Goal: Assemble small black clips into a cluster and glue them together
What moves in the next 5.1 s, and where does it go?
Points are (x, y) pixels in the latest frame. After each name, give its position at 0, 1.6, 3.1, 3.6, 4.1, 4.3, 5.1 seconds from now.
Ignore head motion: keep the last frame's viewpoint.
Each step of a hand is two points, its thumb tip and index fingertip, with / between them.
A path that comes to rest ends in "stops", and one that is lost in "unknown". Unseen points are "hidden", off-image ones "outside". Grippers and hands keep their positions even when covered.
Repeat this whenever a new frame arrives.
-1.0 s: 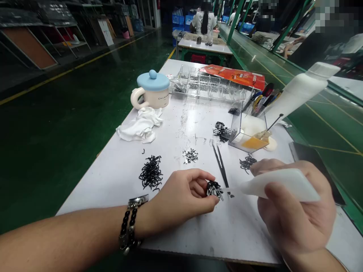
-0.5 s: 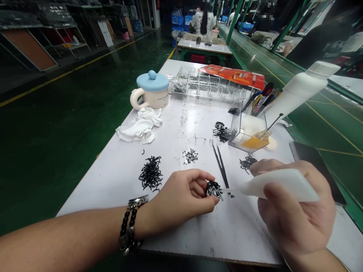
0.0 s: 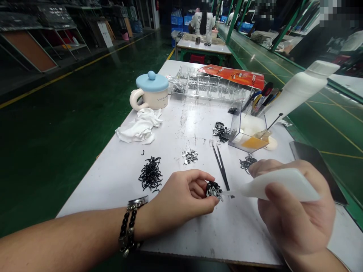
cluster of black and silver clips: (214, 190) (226, 221) hidden hidden hidden (216, 198) (219, 204)
small translucent glue bottle: (279, 185) (183, 127) stops
small black clip: hidden (172, 170) hidden (211, 154) (217, 153) (222, 157) (225, 160)
left hand: (220, 202)/(216, 185) (223, 231)/(227, 212) unknown
right hand: (270, 182)/(274, 188) (177, 170)/(174, 169) (216, 152)/(213, 158) (216, 155)/(210, 159) (224, 159)/(219, 159) (227, 160)/(224, 158) (228, 165)/(227, 162)

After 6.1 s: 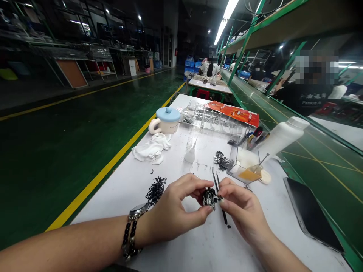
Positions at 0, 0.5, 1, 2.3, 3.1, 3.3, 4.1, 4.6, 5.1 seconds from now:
cluster of black and silver clips: (209, 198) (210, 203) (209, 203) (212, 211) (215, 211) (214, 211) (214, 209) stops
left hand: (207, 209)/(215, 186) (209, 216)/(217, 191) (210, 216)/(210, 194) (210, 221)/(214, 201) (216, 227)/(216, 204) (217, 227)/(215, 203) (218, 227)/(213, 203) (218, 225)/(211, 203) (213, 223)/(211, 202)
right hand: (221, 201)/(219, 198) (219, 204)/(217, 201) (217, 201)/(216, 201) (223, 213)/(223, 218) (223, 212)/(224, 219) (220, 211)/(221, 214) (219, 211)/(219, 209) (219, 208)/(220, 212) (221, 211)/(221, 217)

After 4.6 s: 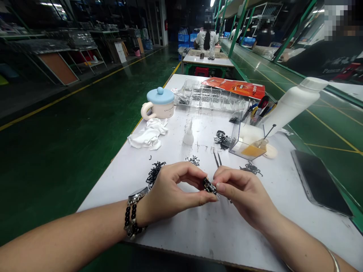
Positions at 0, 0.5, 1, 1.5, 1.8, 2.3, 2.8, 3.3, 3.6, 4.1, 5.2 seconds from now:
cluster of black and silver clips: (210, 187) (209, 186) (209, 187) (209, 187) (210, 190) (213, 199) (212, 198) (212, 198) (210, 193) (209, 187) hidden
left hand: (216, 202)/(208, 181) (212, 201)/(209, 180) (215, 203)/(208, 183) (216, 203)/(208, 185) (217, 207)/(214, 184) (220, 218)/(223, 190) (218, 216)/(223, 189) (218, 216)/(222, 187) (217, 213)/(216, 184) (215, 205)/(209, 181) unknown
right hand: (217, 186)/(218, 190) (219, 189)/(219, 194) (218, 185)/(213, 187) (217, 185)/(214, 187) (218, 189)/(215, 190) (222, 202)/(221, 204) (219, 203)/(220, 203) (221, 199)/(218, 201) (219, 192)/(216, 196) (220, 188)/(216, 194) unknown

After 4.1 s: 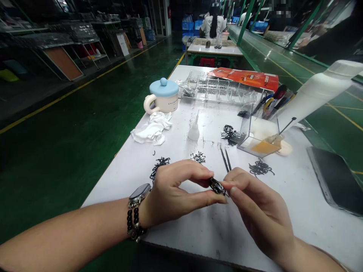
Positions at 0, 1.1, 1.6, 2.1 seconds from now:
cluster of black and silver clips: (218, 187) hidden hidden (212, 171)

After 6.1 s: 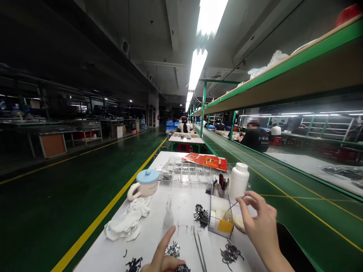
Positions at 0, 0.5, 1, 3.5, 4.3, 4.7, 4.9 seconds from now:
thin metal pick with black knob: (234, 204) (229, 204) (231, 207) (237, 207) (222, 210) stops
right hand: (237, 201)/(242, 194) (231, 204)/(234, 197) (236, 200)/(243, 193) (245, 207)/(254, 200) outside/(194, 257) outside/(191, 271) outside/(192, 271)

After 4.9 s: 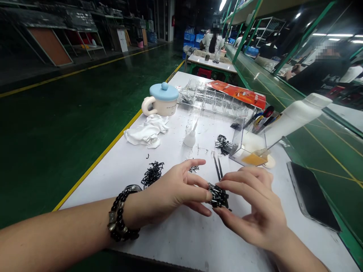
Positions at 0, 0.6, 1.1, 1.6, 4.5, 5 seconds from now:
left hand: (215, 199)/(204, 164) (221, 195)/(208, 167) (220, 197)/(203, 174) (218, 194)/(212, 172) unknown

